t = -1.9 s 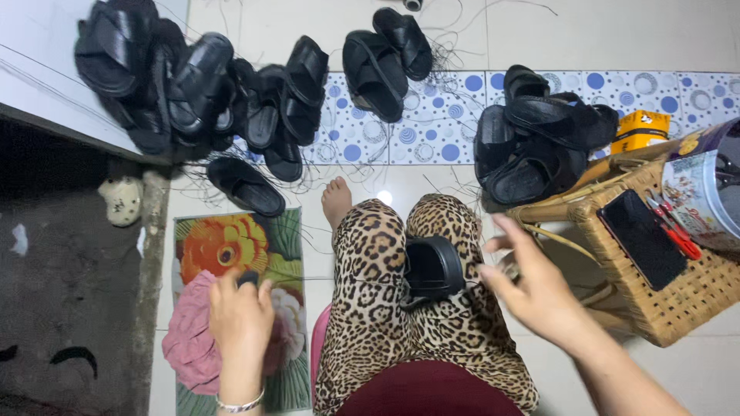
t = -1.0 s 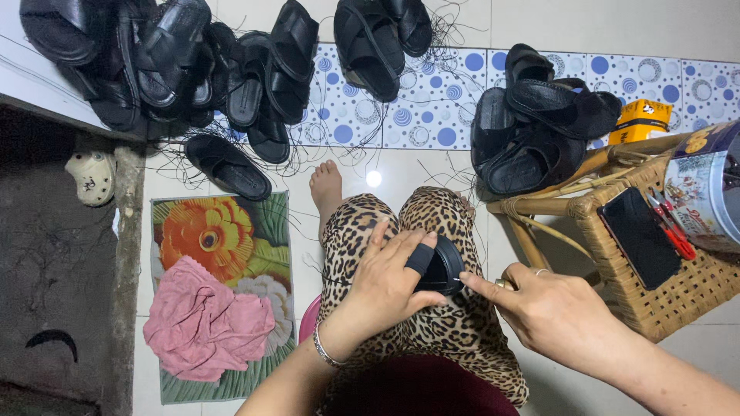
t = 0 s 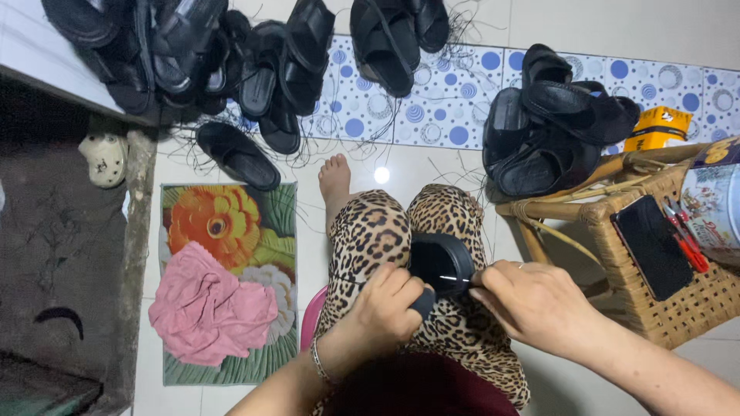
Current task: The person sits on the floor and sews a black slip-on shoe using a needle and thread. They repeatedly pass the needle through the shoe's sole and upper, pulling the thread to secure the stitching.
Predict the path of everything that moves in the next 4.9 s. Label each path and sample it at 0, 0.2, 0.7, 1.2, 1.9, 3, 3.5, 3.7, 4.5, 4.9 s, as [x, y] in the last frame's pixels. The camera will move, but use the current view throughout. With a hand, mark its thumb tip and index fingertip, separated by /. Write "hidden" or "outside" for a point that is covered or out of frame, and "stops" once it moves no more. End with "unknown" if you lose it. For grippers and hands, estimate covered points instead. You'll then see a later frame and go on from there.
sewing awl needle: [467, 280] [466, 282] [502, 296] [519, 321] [524, 318] [707, 246] [507, 319] [504, 321] [515, 276] [480, 285]
black sewing thread: [353, 281] [446, 281] [454, 280] [478, 281] [443, 283] [511, 273] [388, 286] [411, 280] [329, 276] [351, 279]
left hand: [426, 288]/[410, 312] [443, 318]/[453, 307] [447, 285]/[452, 259] [436, 275]/[443, 258] [429, 273]/[430, 252] [403, 321]/[368, 338] [272, 233]/[294, 232] [285, 226]/[304, 249] [215, 243]/[221, 251] [415, 273]/[392, 241]
right hand: [475, 295]/[489, 286] [474, 295]/[490, 293] [521, 316]/[482, 282] [519, 284]/[520, 315] [496, 323]/[494, 298] [689, 220]/[693, 223] [477, 312]/[485, 323] [516, 289]/[498, 322] [517, 291]/[498, 245] [502, 308]/[467, 279]

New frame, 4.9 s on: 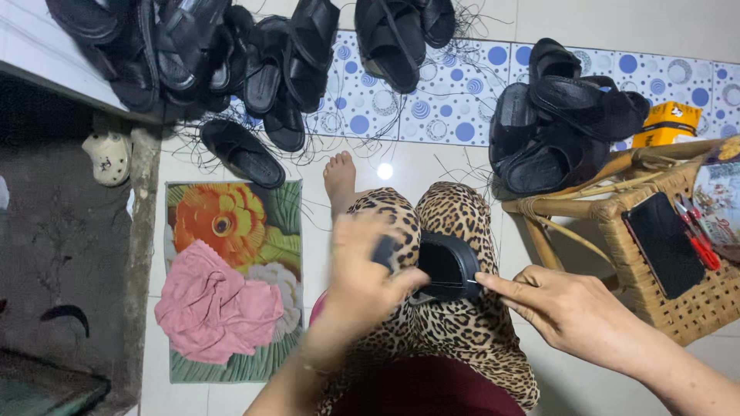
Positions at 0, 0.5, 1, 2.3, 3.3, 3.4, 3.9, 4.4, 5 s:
sewing awl needle: [491, 284] [505, 277] [474, 272] [552, 319] [659, 225] [691, 206] [531, 306] [524, 274] [496, 274]
black sewing thread: [434, 284] [434, 284] [434, 284] [498, 289] [517, 257] [518, 256] [345, 269] [437, 273] [358, 271]
left hand: [426, 273]/[402, 240] [473, 300]/[445, 253] [470, 303]/[446, 244] [433, 273]/[437, 251] [418, 292]/[403, 310] [417, 322]/[378, 334] [293, 227]/[321, 227] [398, 235]/[407, 234] [257, 247]/[242, 258]
right hand: [514, 308]/[478, 278] [525, 304]/[484, 275] [484, 284]/[493, 272] [549, 285]/[547, 305] [648, 204]/[647, 211] [677, 193]/[683, 180] [497, 301]/[497, 311] [512, 230]/[499, 250] [518, 296]/[481, 262]

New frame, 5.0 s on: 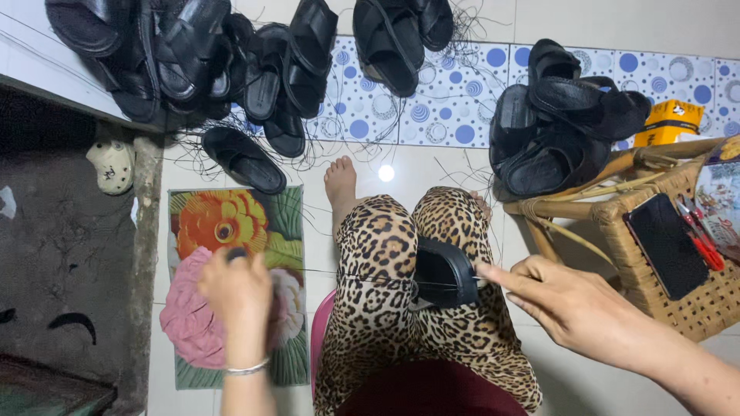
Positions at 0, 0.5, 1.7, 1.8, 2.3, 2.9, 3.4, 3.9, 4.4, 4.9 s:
sewing awl needle: [495, 281] [494, 279] [476, 281] [480, 282] [522, 280] [502, 302] [712, 183] [528, 299] [509, 262] [502, 289]
black sewing thread: [358, 277] [357, 279] [437, 282] [452, 283] [473, 282] [445, 291] [516, 260] [342, 266] [426, 272] [410, 276]
left hand: [258, 255]/[243, 266] [467, 304]/[435, 260] [441, 281]/[413, 301] [456, 298]/[430, 313] [446, 281]/[426, 294] [427, 274]/[433, 268] [411, 326]/[374, 336] [283, 228]/[313, 224] [306, 231]/[338, 233] [321, 263]/[332, 245]
right hand: [518, 303]/[480, 268] [512, 297]/[476, 277] [488, 294]/[478, 273] [498, 297]/[478, 276] [517, 287]/[498, 279] [470, 301]/[450, 291] [696, 164]/[702, 157] [493, 302]/[503, 315] [498, 214]/[494, 243] [457, 291]/[461, 232]

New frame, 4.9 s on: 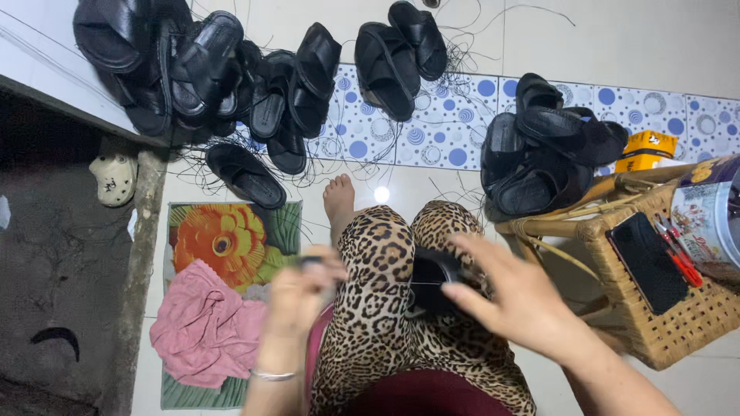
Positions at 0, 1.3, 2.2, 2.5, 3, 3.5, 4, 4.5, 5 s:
black slip-on sandal: [435, 280] [435, 280] [449, 268] [449, 270] [443, 269] stops
sewing awl needle: [490, 289] [498, 310] [484, 299] [477, 299] [476, 302] [548, 314] [540, 321] [529, 326] [515, 326]
black sewing thread: [405, 283] [364, 294] [364, 294] [364, 294] [444, 302] [488, 305] [474, 307] [466, 310] [459, 315]
left hand: [320, 270]/[330, 253] [447, 316]/[424, 286] [472, 321]/[450, 260] [469, 325]/[446, 264] [440, 299]/[446, 291] [423, 283]/[430, 269] [430, 296]/[433, 281] [439, 305]/[442, 289] [431, 301]/[435, 288]
right hand: [448, 291]/[451, 237] [505, 334]/[479, 298] [503, 319]/[482, 297] [481, 310]/[490, 298] [487, 314]/[486, 300] [558, 328]/[533, 282] [509, 316]/[505, 311] [497, 323]/[497, 327] [485, 327]/[486, 331]

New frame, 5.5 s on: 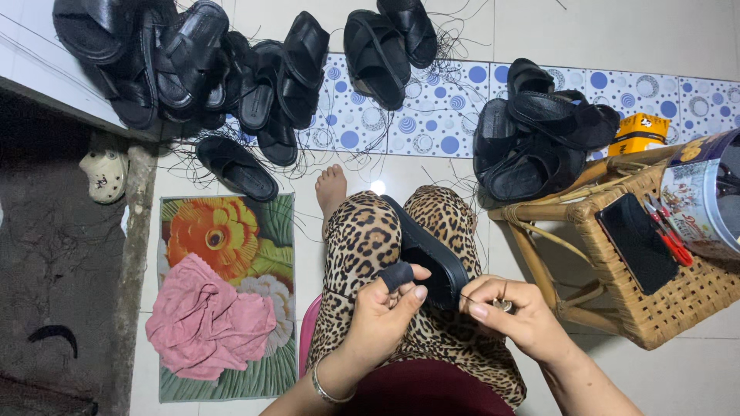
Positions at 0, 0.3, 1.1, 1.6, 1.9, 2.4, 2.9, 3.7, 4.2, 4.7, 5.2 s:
sewing awl needle: [501, 305] [478, 315] [457, 311] [704, 225] [491, 291] [495, 281] [489, 256] [495, 293] [505, 306] [488, 307] [481, 304]
black sewing thread: [465, 296] [439, 293] [438, 301] [512, 274] [404, 289] [407, 283] [398, 289] [425, 304] [398, 298] [351, 299] [351, 299]
left hand: [424, 290]/[429, 278] [430, 294]/[439, 282] [434, 296]/[445, 285] [410, 328]/[373, 336] [400, 270]/[410, 268] [320, 238]/[345, 254] [346, 273]/[350, 268] [399, 314]/[384, 338] [352, 279]/[320, 250] [459, 323]/[437, 260] [462, 320]/[437, 254]
right hand: [473, 308]/[471, 314] [457, 307]/[442, 294] [444, 304]/[441, 280] [691, 212]/[699, 196] [474, 293]/[462, 259] [492, 233]/[488, 258] [453, 265]/[443, 239] [475, 276]/[473, 260] [511, 320]/[488, 281] [503, 329]/[470, 301] [506, 325]/[471, 301]

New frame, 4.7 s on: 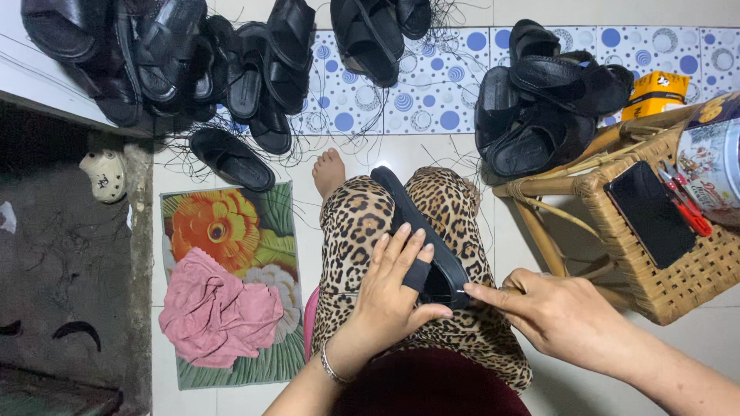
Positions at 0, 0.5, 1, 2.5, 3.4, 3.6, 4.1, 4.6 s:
sewing awl needle: [486, 294] [479, 291] [459, 290] [506, 321] [514, 288] [511, 312] [497, 284] [499, 269]
black sewing thread: [345, 291] [345, 291] [354, 297] [443, 310] [439, 303] [355, 275] [412, 284] [353, 282]
left hand: [454, 312]/[429, 248] [458, 308]/[430, 241] [432, 301]/[428, 296] [416, 293]/[412, 276] [405, 302]/[430, 302] [322, 256]/[351, 239] [344, 249]/[360, 245] [250, 259]/[249, 266]
right hand: [503, 316]/[467, 288] [505, 310]/[468, 287] [470, 300]/[475, 288] [481, 322]/[455, 314] [487, 286]/[487, 242] [484, 311]/[480, 310] [485, 241]/[484, 278] [506, 287]/[478, 245]

